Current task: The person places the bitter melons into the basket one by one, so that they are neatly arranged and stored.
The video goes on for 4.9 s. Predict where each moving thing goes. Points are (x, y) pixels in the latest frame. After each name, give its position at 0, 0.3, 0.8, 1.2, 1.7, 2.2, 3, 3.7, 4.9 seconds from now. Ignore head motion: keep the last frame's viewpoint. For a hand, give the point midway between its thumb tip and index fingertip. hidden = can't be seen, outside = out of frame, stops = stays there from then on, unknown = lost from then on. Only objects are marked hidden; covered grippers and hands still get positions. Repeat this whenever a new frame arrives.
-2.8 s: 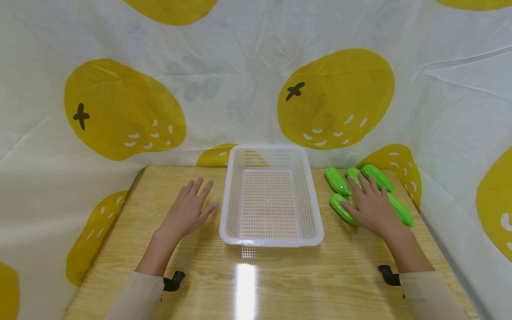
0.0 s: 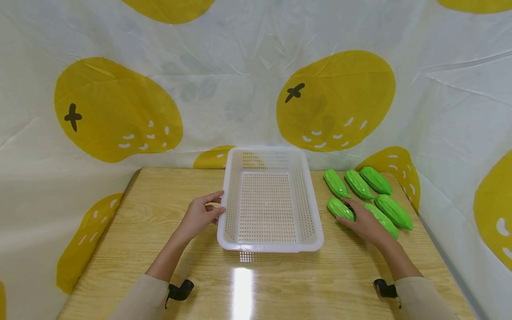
green bitter melon: (342, 212) (342, 211) (344, 206) (343, 195) (338, 178) (323, 169) (285, 171) (263, 197) (257, 226)
right hand: (345, 208) (344, 209) (347, 204) (346, 192) (340, 176) (325, 168) (287, 173) (263, 198) (255, 228)

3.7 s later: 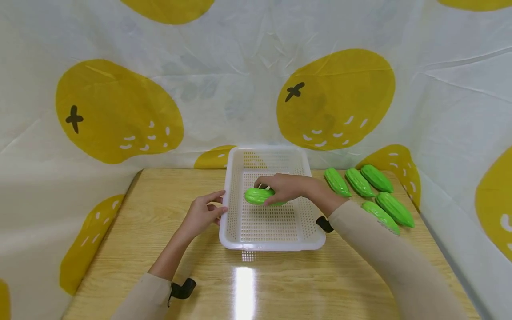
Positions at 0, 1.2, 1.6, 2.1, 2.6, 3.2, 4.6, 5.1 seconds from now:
green bitter melon: (263, 196) (257, 226) (258, 231) stops
right hand: (264, 198) (255, 228) (256, 235) (255, 237) (255, 237) (254, 235) (261, 213) (286, 191)

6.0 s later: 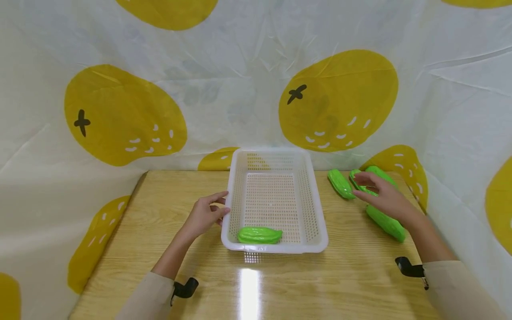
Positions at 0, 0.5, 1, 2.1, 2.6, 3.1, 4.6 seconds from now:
green bitter melon: (386, 223) (386, 223) (385, 222) (382, 221) (381, 219) (377, 207) (308, 166)
right hand: (361, 185) (380, 199) (388, 210) (386, 219) (385, 218) (382, 206) (313, 166)

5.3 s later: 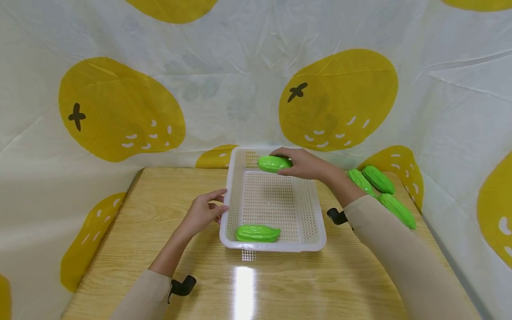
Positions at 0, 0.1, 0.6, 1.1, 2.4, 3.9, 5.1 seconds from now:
green bitter melon: (277, 164) (274, 167) (263, 185) (260, 200) (259, 217) stops
right hand: (278, 166) (275, 169) (264, 187) (260, 201) (260, 218) (264, 205) (324, 162)

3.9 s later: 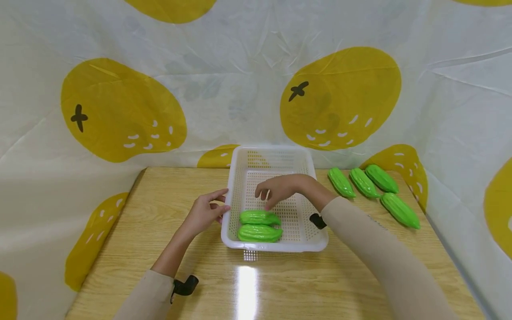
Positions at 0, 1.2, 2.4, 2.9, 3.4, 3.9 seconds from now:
right hand: (265, 205) (325, 161) (344, 177) (345, 179) unknown

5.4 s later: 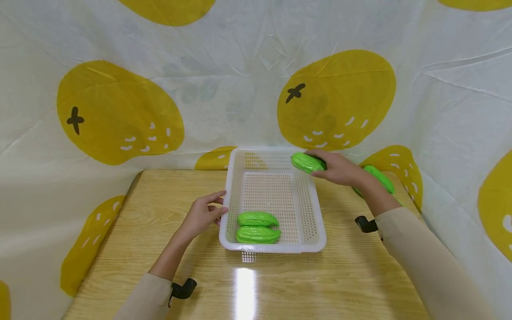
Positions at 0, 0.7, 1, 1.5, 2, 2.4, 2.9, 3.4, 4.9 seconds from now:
green bitter melon: (309, 164) (285, 171) (277, 175) (265, 183) (259, 194) (259, 199) (259, 203) stops
right hand: (313, 163) (289, 171) (279, 175) (268, 184) (263, 195) (262, 201) (261, 204) (259, 205) (263, 188)

